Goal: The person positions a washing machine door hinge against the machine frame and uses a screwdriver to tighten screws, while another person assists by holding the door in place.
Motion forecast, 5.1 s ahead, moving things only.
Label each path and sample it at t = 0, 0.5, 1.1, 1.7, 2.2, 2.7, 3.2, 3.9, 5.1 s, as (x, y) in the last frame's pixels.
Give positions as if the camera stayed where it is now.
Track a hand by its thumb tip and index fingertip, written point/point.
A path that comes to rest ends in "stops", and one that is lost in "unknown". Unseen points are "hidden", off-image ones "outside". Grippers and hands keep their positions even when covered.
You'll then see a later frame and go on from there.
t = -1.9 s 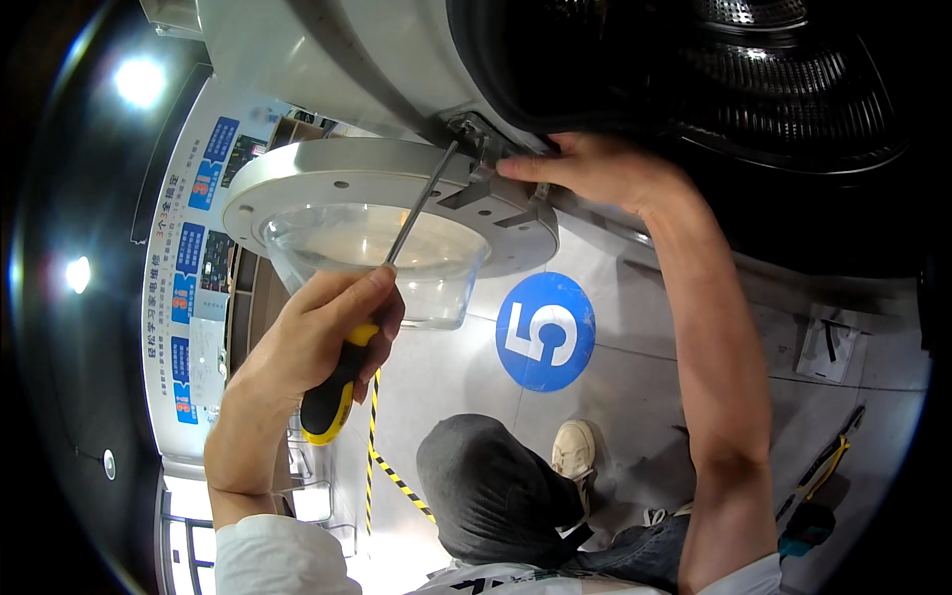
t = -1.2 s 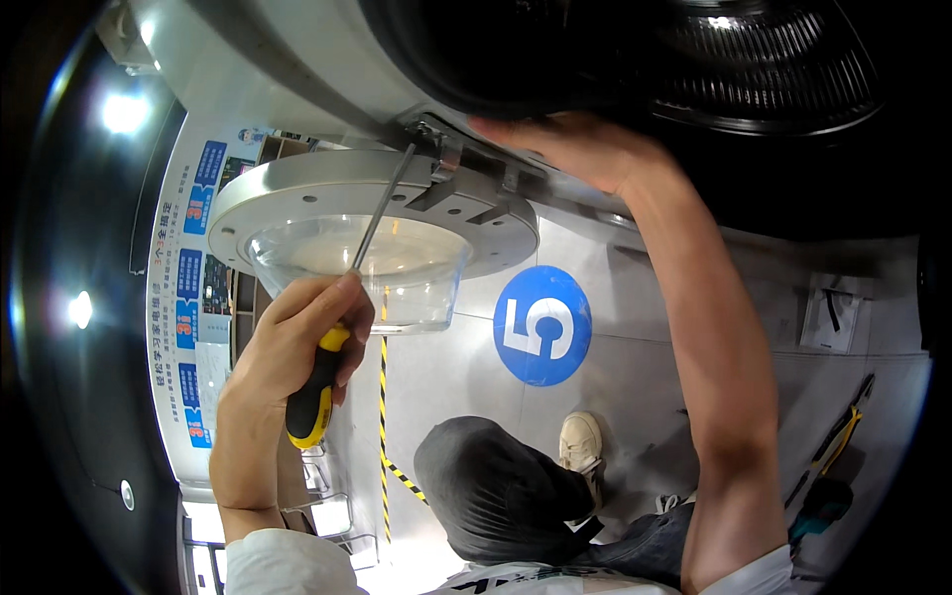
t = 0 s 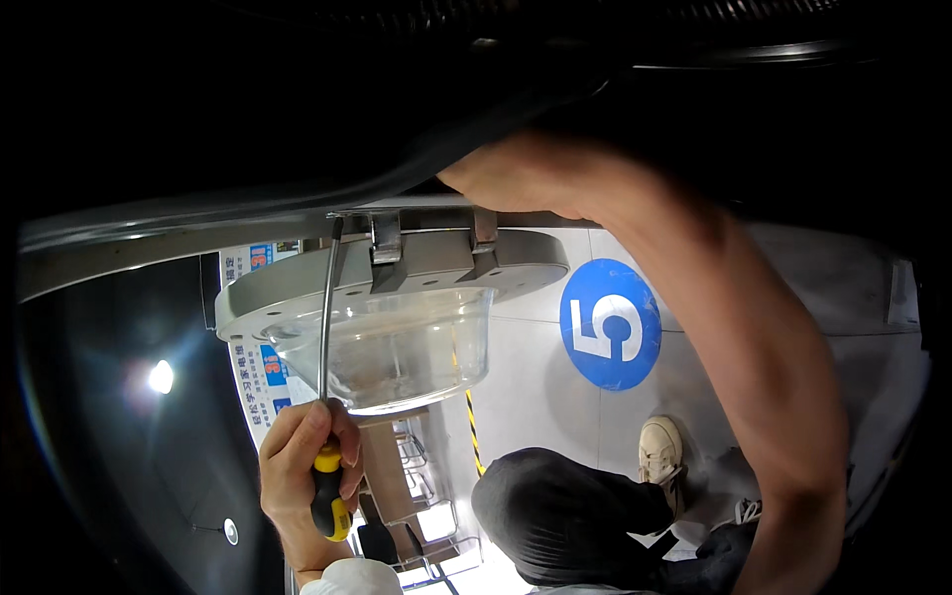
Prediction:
yellow and black screwdriver: (324, 405) (334, 405) (240, 415) (278, 388) (212, 256) (218, 296) (236, 239) (179, 372) (139, 351)
left hand: (303, 400)/(338, 437) (315, 413)/(346, 440) (258, 410)/(287, 428) (295, 368)/(278, 323) (268, 225)/(219, 154) (264, 273)/(206, 221) (249, 183)/(199, 156) (180, 290)/(120, 262) (177, 268)/(116, 248)
right hand: (429, 155)/(461, 187) (449, 173)/(485, 202) (449, 138)/(477, 165) (432, 147)/(453, 166) (436, 178)/(459, 194) (435, 237)/(449, 238) (436, 199)/(440, 194) (431, 259)/(423, 246) (428, 257)/(396, 236)

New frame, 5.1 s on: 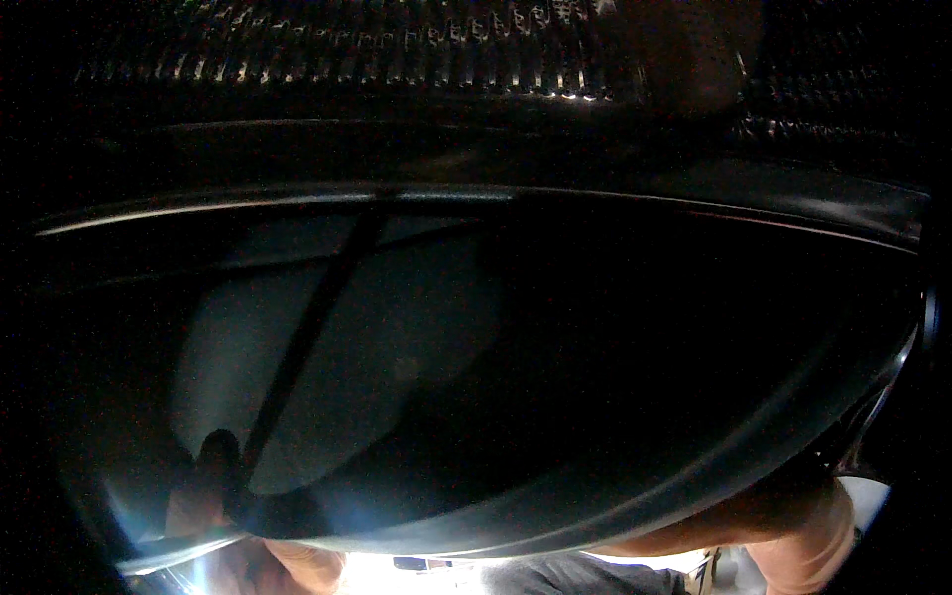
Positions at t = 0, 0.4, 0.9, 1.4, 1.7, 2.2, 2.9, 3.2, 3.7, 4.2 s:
yellow and black screwdriver: (201, 549) (213, 538) (225, 472) (288, 511) (381, 518) (391, 502) (393, 502) (389, 500) (407, 531) (394, 503)
left hand: (211, 473)/(143, 426) (218, 455)/(153, 409) (223, 427)/(161, 381) (292, 509)/(222, 464) (387, 526)/(374, 494) (394, 507)/(400, 482) (393, 507)/(394, 483) (391, 505)/(389, 479) (396, 514)/(428, 490) (388, 479)/(408, 493)
right hand: (487, 453)/(453, 407) (487, 440)/(449, 390) (463, 427)/(413, 362) (464, 437)/(471, 349) (492, 394)/(494, 325) (503, 364)/(510, 310) (502, 358)/(522, 308) (500, 364)/(519, 313) (512, 346)/(526, 298) (512, 344)/(537, 301)

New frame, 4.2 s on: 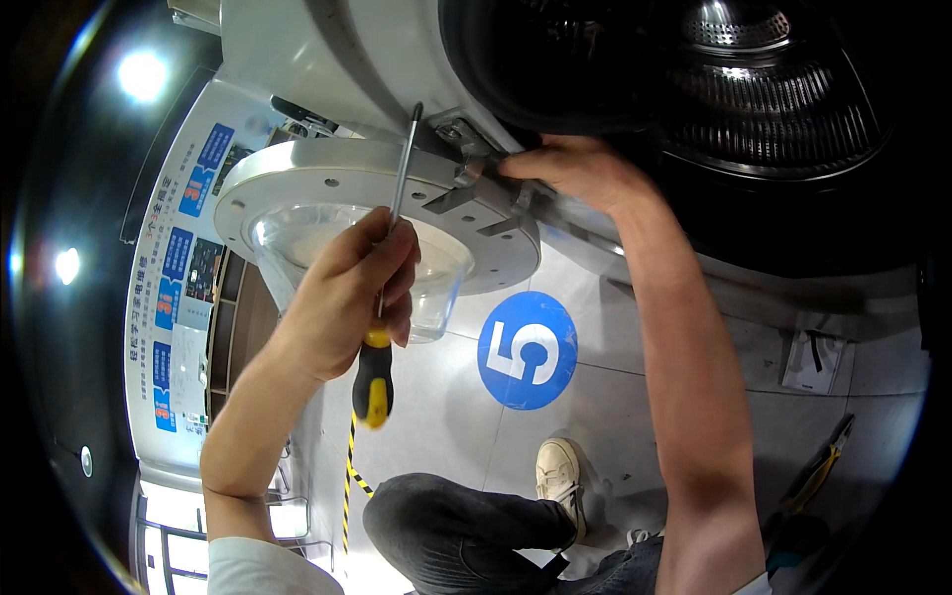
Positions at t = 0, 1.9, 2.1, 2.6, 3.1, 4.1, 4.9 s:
yellow and black screwdriver: (387, 268) (448, 166) (444, 168) (431, 193) (477, 416) (475, 520) (495, 531)
left hand: (406, 225)/(407, 255) (443, 159)/(448, 151) (446, 161)/(450, 152) (440, 195)/(442, 168) (498, 399)/(493, 383) (518, 524)/(520, 506) (533, 535)/(531, 517)
right hand: (504, 170)/(509, 166) (500, 174)/(497, 158) (500, 174)/(499, 158) (495, 183)/(500, 164) (504, 170)/(503, 157) (538, 185)/(523, 137) (567, 186)/(542, 134)

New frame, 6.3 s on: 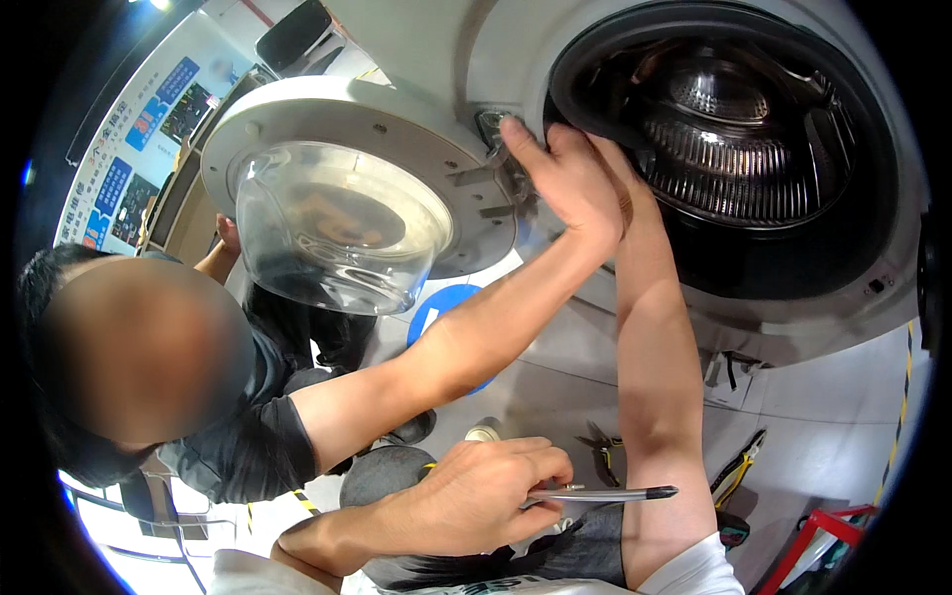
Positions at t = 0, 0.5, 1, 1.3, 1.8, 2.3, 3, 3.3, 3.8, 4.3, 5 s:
yellow and black screwdriver: (533, 495) (545, 527) (520, 551) (374, 538) (482, 537) (485, 522) (536, 482) (541, 475) (493, 563) stops
small metal screw: (573, 486) hidden hidden hidden hidden (503, 499) (510, 525) (513, 536) (518, 553) stops
left hand: (548, 512)/(557, 486) (570, 545)/(569, 529) (521, 571)/(534, 529) (485, 585)/(472, 565) (481, 526)/(469, 522) (491, 521)/(480, 510) (552, 491)/(544, 478) (551, 486)/(546, 475) (498, 575)/(497, 555) stops
right hand: (533, 130)/(531, 140) (537, 158)/(528, 143) (590, 133)/(561, 139) (601, 107)/(562, 127) (586, 98)/(551, 109) (585, 99)/(549, 112) (582, 108)/(555, 130) (591, 110)/(568, 131) (590, 97)/(555, 126) (589, 99)/(551, 133) (588, 100)/(559, 140)

